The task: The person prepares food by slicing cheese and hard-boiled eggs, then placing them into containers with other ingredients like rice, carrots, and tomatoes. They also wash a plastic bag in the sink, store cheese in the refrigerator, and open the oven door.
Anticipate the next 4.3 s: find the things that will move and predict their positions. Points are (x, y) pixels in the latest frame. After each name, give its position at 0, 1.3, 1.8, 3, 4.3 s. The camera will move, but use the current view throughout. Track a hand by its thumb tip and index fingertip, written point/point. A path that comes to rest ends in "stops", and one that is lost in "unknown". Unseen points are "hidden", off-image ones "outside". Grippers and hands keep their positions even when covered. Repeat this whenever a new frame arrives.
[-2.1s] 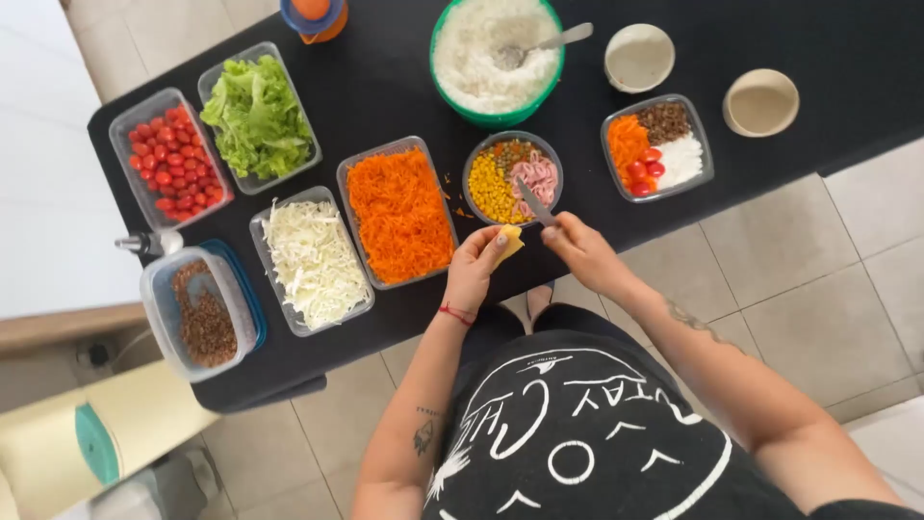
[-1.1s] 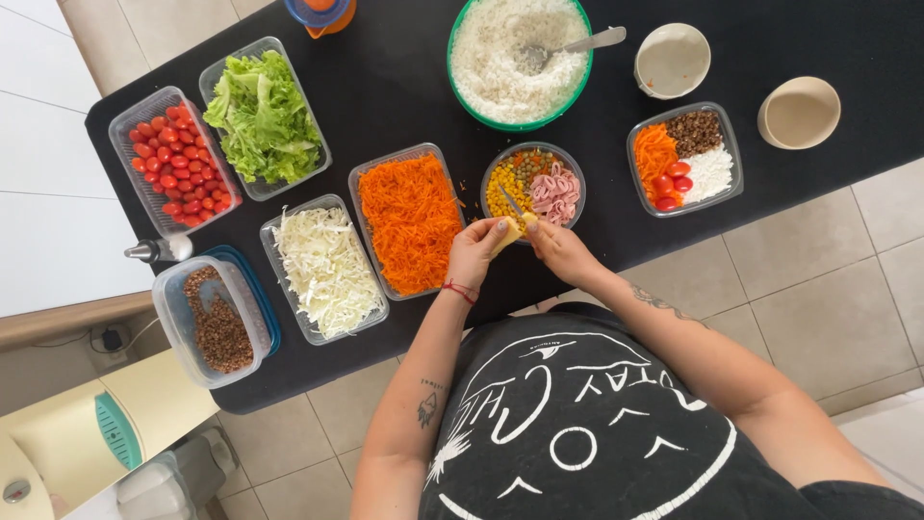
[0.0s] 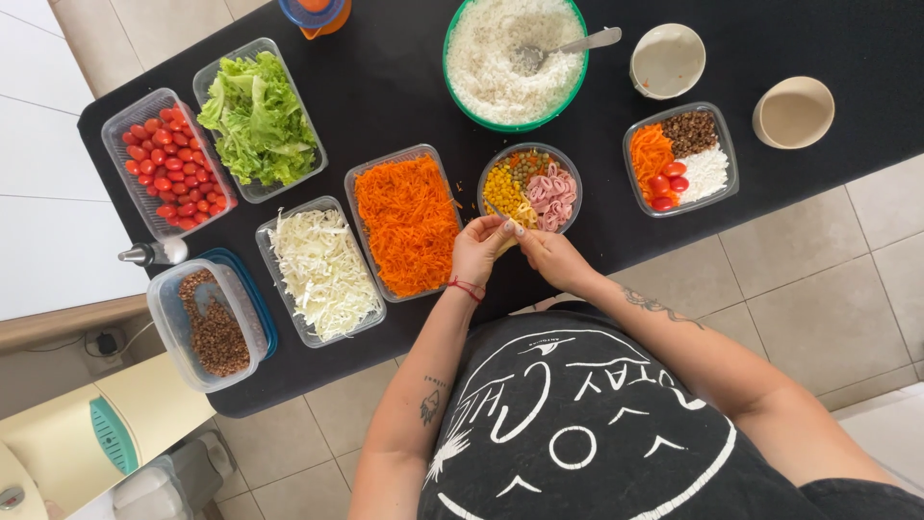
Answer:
left hand: (510, 221)/(504, 217) (491, 208)/(501, 219) (506, 225)/(502, 222) stops

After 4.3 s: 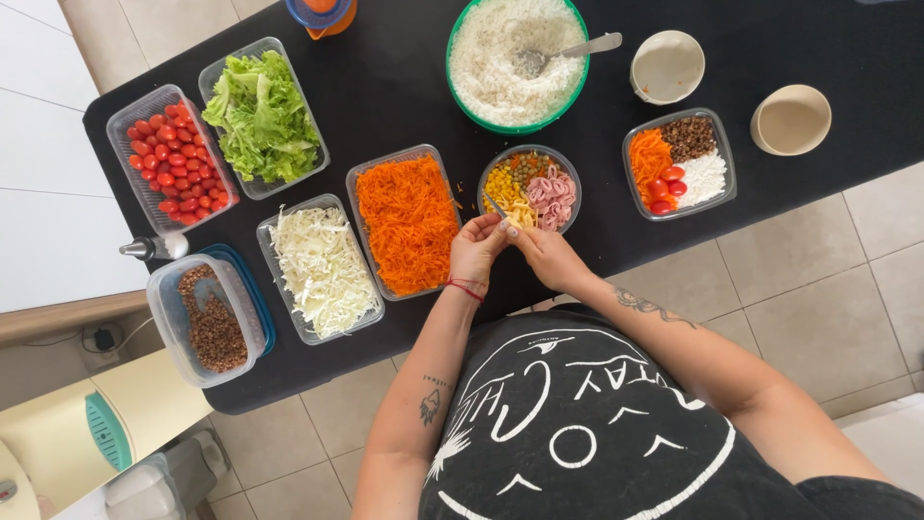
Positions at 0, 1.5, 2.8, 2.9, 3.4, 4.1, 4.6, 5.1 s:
small knife with cream handle: (510, 222) (547, 235) (541, 185) (549, 193) (547, 194) (547, 200) (645, 213) (622, 232)
left hand: (508, 221)/(499, 215) (497, 216)/(495, 195) (493, 212)/(491, 198) (492, 201)/(499, 183) (504, 203)/(505, 200) (510, 229)/(504, 218) (498, 222)/(502, 192) (460, 353)/(447, 337)
right hand: (508, 226)/(521, 255) (555, 186)/(544, 244) (528, 211)/(545, 192) (537, 221)/(555, 205) (540, 216)/(553, 207) (544, 223)/(553, 212) (616, 225)/(623, 211) (616, 260)/(621, 221)

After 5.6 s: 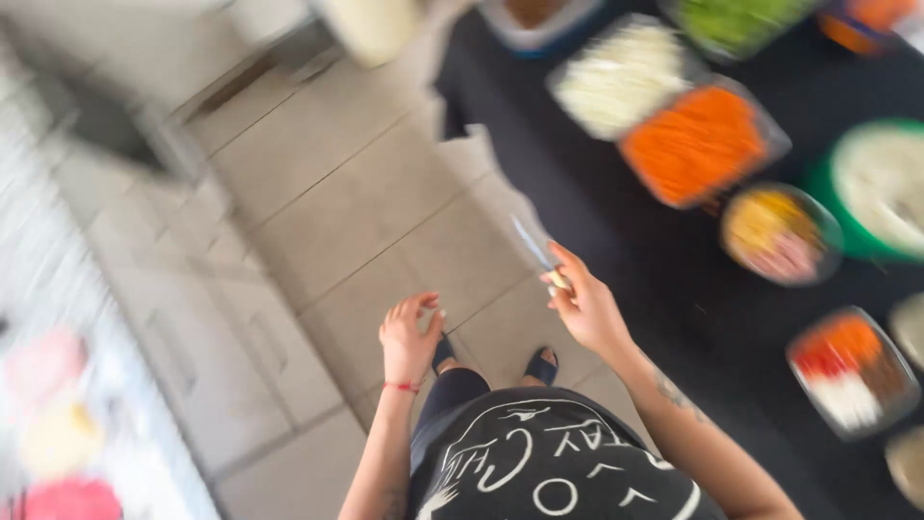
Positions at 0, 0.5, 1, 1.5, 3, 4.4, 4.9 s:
small knife with cream handle: (546, 263) (203, 384) (84, 306) (28, 290) stops
stack of cheese slices: (58, 438) (58, 438) (58, 438) (57, 434) outside (6, 369) (6, 378)
clear plastic wrap with number 4 label: hidden (54, 445) (54, 445) (47, 435) outside (13, 340) outside
left hand: (440, 315)/(437, 299) (160, 502)/(146, 496) (84, 484)/(93, 485) (47, 468)/(69, 462) outside outside outside
right hand: (562, 294)/(556, 243) (189, 414)/(158, 399) (81, 311)/(48, 318) (24, 401)/(10, 405) outside (40, 280)/(40, 272) outside

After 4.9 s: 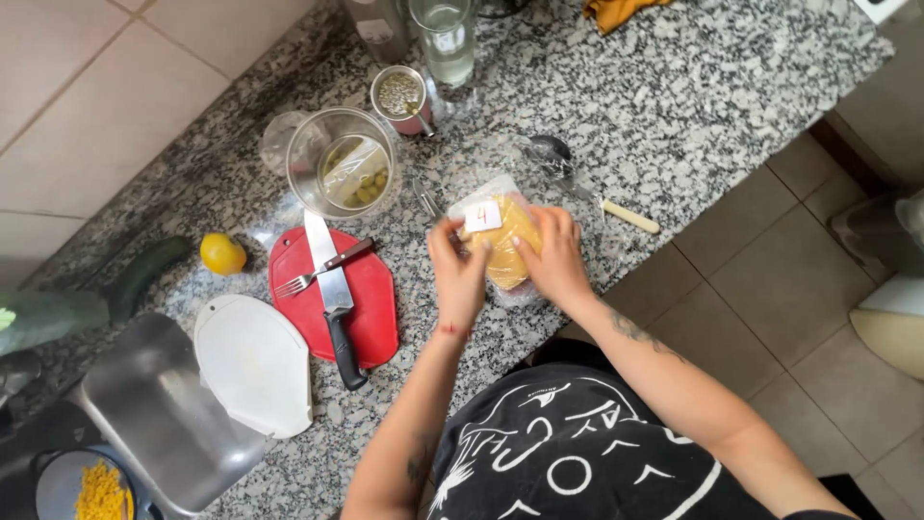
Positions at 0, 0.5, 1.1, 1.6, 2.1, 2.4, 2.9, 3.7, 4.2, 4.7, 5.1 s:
stack of cheese slices: (504, 243) (496, 241) (498, 299) (490, 239) (489, 258) (485, 277) (483, 261) (496, 253) (466, 281) (492, 217) (519, 118)
white tray of sliced ham: (504, 243) (499, 243) (491, 289) (490, 238) (481, 250) (478, 267) (476, 264) (488, 249) (465, 279) (491, 222) (521, 123)
clear plastic wrap with number 4 label: (505, 231) (492, 241) (487, 290) (478, 247) (465, 260) (458, 272) (476, 269) (485, 250) (462, 275) (488, 215) (517, 118)
dark avocado: (549, 153) (549, 153) (549, 153) (549, 153) (549, 153) (549, 153) (549, 153) (549, 153) (549, 153) (548, 143) (577, 57)
left hand: (489, 242)/(466, 220) (507, 274)/(475, 257) (420, 192)/(419, 206) (419, 278)/(443, 264) (334, 292)/(415, 261) (349, 283)/(377, 280) (444, 273)/(444, 273) (477, 307)/(486, 301) (471, 296)/(453, 284) (508, 221)/(483, 226) (535, 111)/(503, 141)
right hand: (517, 242)/(530, 212) (482, 273)/(512, 235) (508, 326)/(481, 249) (491, 245)/(486, 189) (487, 266)/(465, 200) (482, 287)/(461, 224) (487, 257)/(457, 238) (478, 272)/(470, 203) (460, 274)/(455, 245) (541, 155)/(529, 121) (551, 51)/(552, 11)

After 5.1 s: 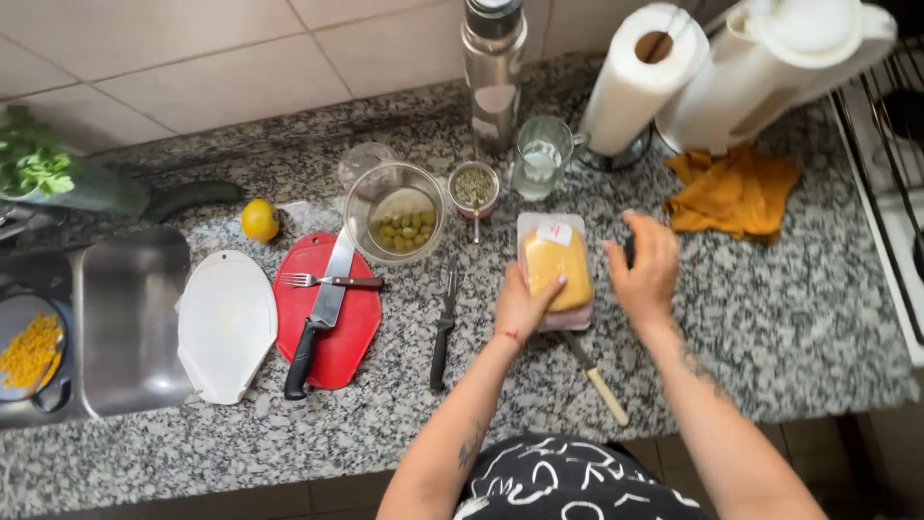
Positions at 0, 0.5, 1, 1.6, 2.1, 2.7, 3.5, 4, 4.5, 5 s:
white tray of sliced ham: (556, 273) (539, 286) stops
pink mate cup with metal straw: (474, 191) (475, 193) (517, 265) outside outside outside outside (502, 266) (489, 223) (489, 223)
white cutting board: (227, 325) (227, 325) (227, 325) (227, 325) (228, 327) (206, 347) (312, 397) (275, 398) (248, 424) (435, 377)
left hand: (569, 277)/(533, 278) (435, 401)/(422, 389) (416, 417)/(412, 404) (294, 399)/(264, 393) (247, 392)/(261, 369) (200, 412)/(196, 418) (258, 519)/outside (243, 516)/(242, 512) outside/(253, 514) (256, 352)/(257, 333)
right hand: (608, 240)/(625, 213) (460, 218)/(477, 167) (482, 342)/(503, 226) outside outside outside outside (462, 292)/(501, 260) (459, 316)/(475, 304) (413, 436)/(440, 410)

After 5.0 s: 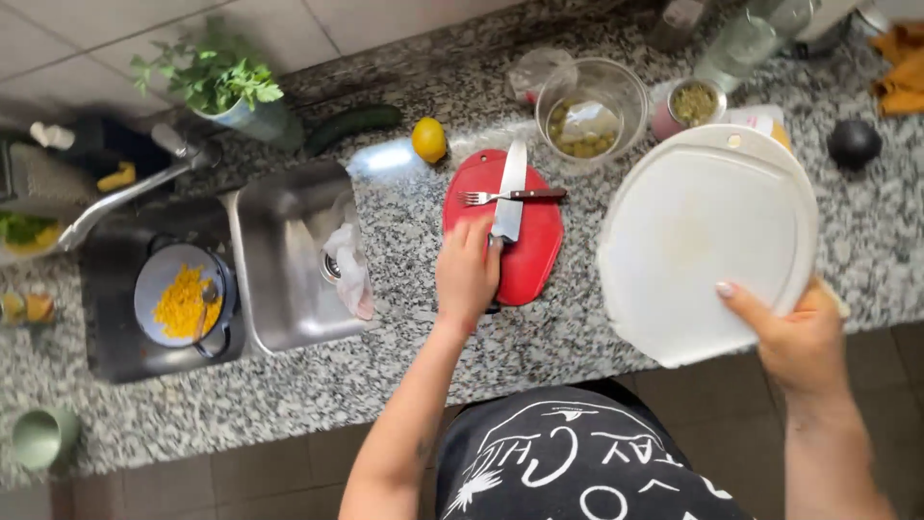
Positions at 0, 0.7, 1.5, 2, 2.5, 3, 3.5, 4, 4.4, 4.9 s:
small knife with cream handle: (834, 299) (834, 299) (834, 299) (834, 299) (834, 299) (834, 299) (808, 273) (684, 287) (519, 323) (363, 335)
white cutting board: (707, 244) (687, 348) (635, 343) (567, 323) (506, 301) (498, 286) (497, 285) (471, 286) (468, 294) (468, 294)
red cutting board: (502, 227) (502, 227) (497, 230) (447, 202) (437, 168) (436, 168) (432, 176) stops
fork with dark wooden handle: (514, 195) (495, 198) (428, 159) stops
large chef's knife with black handle: (507, 220) (507, 220) (507, 220) (507, 220) (507, 220) (438, 174) (431, 183) stops
left hand: (496, 240)/(495, 221) (493, 245)/(502, 239) (475, 279)/(467, 261) (393, 195)/(407, 179) (417, 163)/(410, 137) (407, 198)/(406, 172) (478, 333)/(484, 304) (467, 338)/(460, 364) (346, 404)/(342, 385) (82, 228)/(37, 215)
right hand: (725, 289)/(746, 263) (686, 383)/(715, 363) (693, 364)/(686, 347) (603, 347)/(605, 333) (532, 341)/(536, 369) (518, 340)/(507, 309) (802, 303)/(835, 278) (689, 303)/(696, 300) (536, 341)/(533, 328) (362, 348)/(369, 343)

